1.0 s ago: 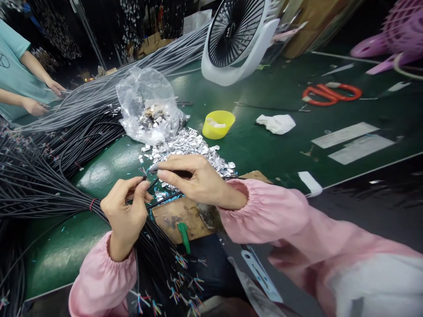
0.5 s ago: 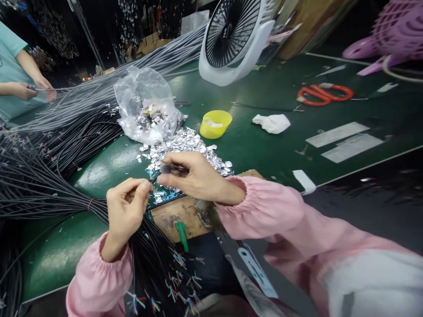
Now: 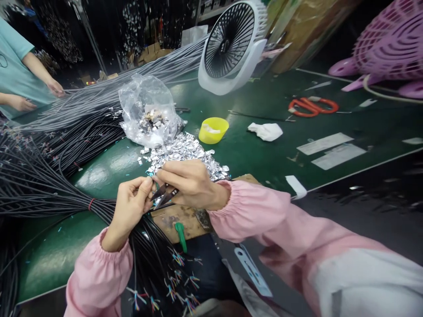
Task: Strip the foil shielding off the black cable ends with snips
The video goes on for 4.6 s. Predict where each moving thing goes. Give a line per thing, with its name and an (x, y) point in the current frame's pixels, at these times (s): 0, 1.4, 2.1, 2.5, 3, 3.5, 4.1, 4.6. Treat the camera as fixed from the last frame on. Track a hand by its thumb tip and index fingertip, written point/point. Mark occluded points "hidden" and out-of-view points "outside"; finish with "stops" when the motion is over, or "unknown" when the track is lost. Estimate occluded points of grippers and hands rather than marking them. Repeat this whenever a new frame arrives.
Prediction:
black thread snips: (165, 195) (176, 160) (175, 184) (172, 185) (174, 178) (189, 144) (178, 165) (180, 168)
left hand: (160, 177)/(154, 194) (160, 183)/(156, 191) (156, 179)/(156, 193) (159, 178)/(153, 198) (155, 174)/(148, 196) (156, 176)/(152, 195) (160, 179)/(160, 187) (155, 179)/(156, 183)
right hand: (158, 179)/(162, 187) (151, 175)/(168, 184) (167, 173)/(160, 180) (166, 174)/(165, 183) (172, 167)/(168, 176) (163, 152)/(174, 167) (160, 170)/(161, 175) (160, 170)/(160, 173)

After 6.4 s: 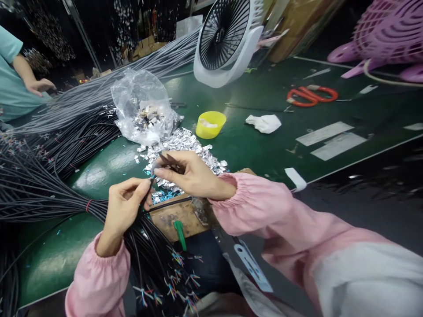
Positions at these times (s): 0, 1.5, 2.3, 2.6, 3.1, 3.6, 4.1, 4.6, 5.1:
black thread snips: (173, 164) (173, 164) (175, 163) (175, 166) (175, 175) (176, 177) (177, 175) (177, 176) (176, 170)
black multi-core cable: (150, 180) (152, 180) (152, 183) (152, 184) (142, 183) (143, 182) (144, 179) (139, 179) (142, 181)
left hand: (158, 181)/(157, 191) (160, 182)/(154, 191) (150, 187)/(153, 197) (147, 187)/(152, 193) (135, 192)/(138, 181) (136, 190)/(139, 181) (140, 185)/(139, 178) (141, 183)/(145, 191) (145, 184)/(146, 192)
right hand: (154, 171)/(158, 175) (157, 174)/(164, 177) (155, 173)/(170, 176) (158, 172)/(178, 183) (152, 176)/(142, 178) (151, 180)/(141, 186) (151, 177)/(143, 179) (153, 176)/(146, 175) (150, 179)/(156, 177)

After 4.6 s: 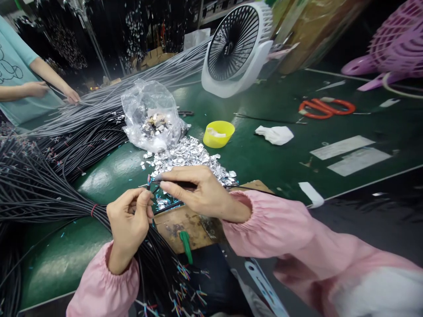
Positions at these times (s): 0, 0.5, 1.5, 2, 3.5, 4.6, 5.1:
black thread snips: (185, 185) (184, 179) (178, 187) (175, 183) (183, 179) (196, 153) (185, 152)
black multi-core cable: (146, 186) (149, 188) (154, 191) (152, 188) (152, 186) (149, 180) (158, 195)
left hand: (148, 190)/(152, 198) (152, 191)/(152, 200) (160, 195)/(153, 202) (161, 192)/(157, 199) (161, 190)/(156, 199) (160, 188)/(160, 196) (156, 265)/(157, 267)
right hand: (160, 184)/(153, 182) (157, 187)/(163, 185) (158, 183)/(168, 194) (159, 181)/(170, 187) (165, 179)/(162, 183) (166, 173)/(165, 165) (169, 158)/(166, 166)

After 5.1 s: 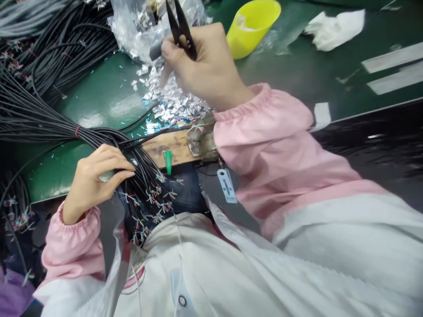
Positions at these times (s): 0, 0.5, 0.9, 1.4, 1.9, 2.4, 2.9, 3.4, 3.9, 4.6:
black thread snips: (182, 32) (174, 50) (170, 62) (168, 79) (164, 88) (158, 97) (112, 152) (130, 174) (163, 36) (177, 50)
black multi-core cable: hidden hidden (145, 187) (97, 185) (42, 193) (103, 210) (82, 198) outside (127, 61) (127, 68)
left hand: (133, 170)/(134, 171) (139, 205)/(147, 207) (143, 197)/(154, 195) (118, 193)/(123, 189) (33, 193)/(43, 184) (103, 210)/(107, 204) (68, 204)/(78, 199) outside (129, 65)/(131, 55) (130, 69)/(133, 70)

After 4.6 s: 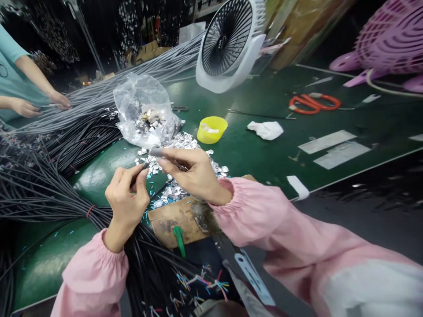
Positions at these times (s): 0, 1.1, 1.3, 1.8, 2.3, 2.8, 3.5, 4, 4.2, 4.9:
black thread snips: (177, 162) (172, 167) (168, 166) (173, 168) (175, 170) (182, 181) (179, 180) (174, 159) (173, 160) (177, 163)
black multi-core cable: (141, 169) (139, 167) (140, 166) (142, 169) (142, 174) (151, 184) (155, 176) (144, 170) (146, 171) (147, 175)
left hand: (143, 169)/(144, 168) (143, 163)/(142, 180) (142, 163)/(143, 180) (146, 169)/(144, 169) (144, 169)/(141, 191) (159, 177)/(147, 201) (151, 176)/(155, 175) (148, 171)/(146, 172) (151, 173)/(151, 176) (157, 178)/(146, 186)
right hand: (158, 163)/(148, 157) (154, 171)/(146, 152) (153, 166)/(145, 158) (154, 167)/(146, 162) (152, 172)/(147, 167) (162, 172)/(157, 175) (163, 176)/(164, 182) (156, 158)/(163, 169) (155, 163)/(155, 169) (155, 168)/(154, 170)

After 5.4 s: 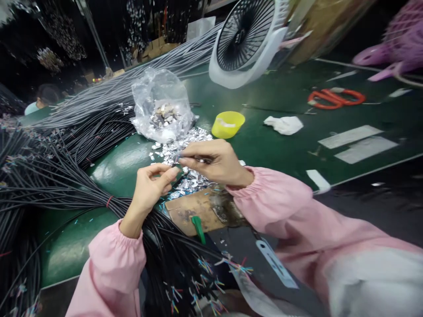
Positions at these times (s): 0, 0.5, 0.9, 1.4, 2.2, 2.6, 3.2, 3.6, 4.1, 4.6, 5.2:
black thread snips: (202, 159) (195, 153) (175, 141) (185, 149) (189, 157) (189, 156) (193, 162) (195, 163) (199, 162) (197, 161) (201, 158)
black multi-core cable: (173, 166) (173, 174) (155, 167) (159, 166) (154, 161) (153, 163) (160, 164) stops
left hand: (187, 168)/(176, 175) (185, 179)/(174, 182) (160, 166)/(159, 176) (158, 164)/(160, 169) (157, 161)/(157, 155) (155, 164)/(155, 157) (162, 166)/(162, 157) (162, 166)/(163, 159) (164, 168)/(165, 158) (164, 168)/(160, 166) (168, 163)/(165, 175)
right hand: (178, 161)/(175, 165) (175, 167)/(175, 166) (159, 148)/(175, 166) (166, 153)/(182, 166) (169, 160)/(164, 157) (174, 156)/(161, 154) (174, 160)/(163, 161) (174, 160)/(165, 164) (178, 161)/(165, 169) (176, 159)/(165, 162) (178, 155)/(171, 161)

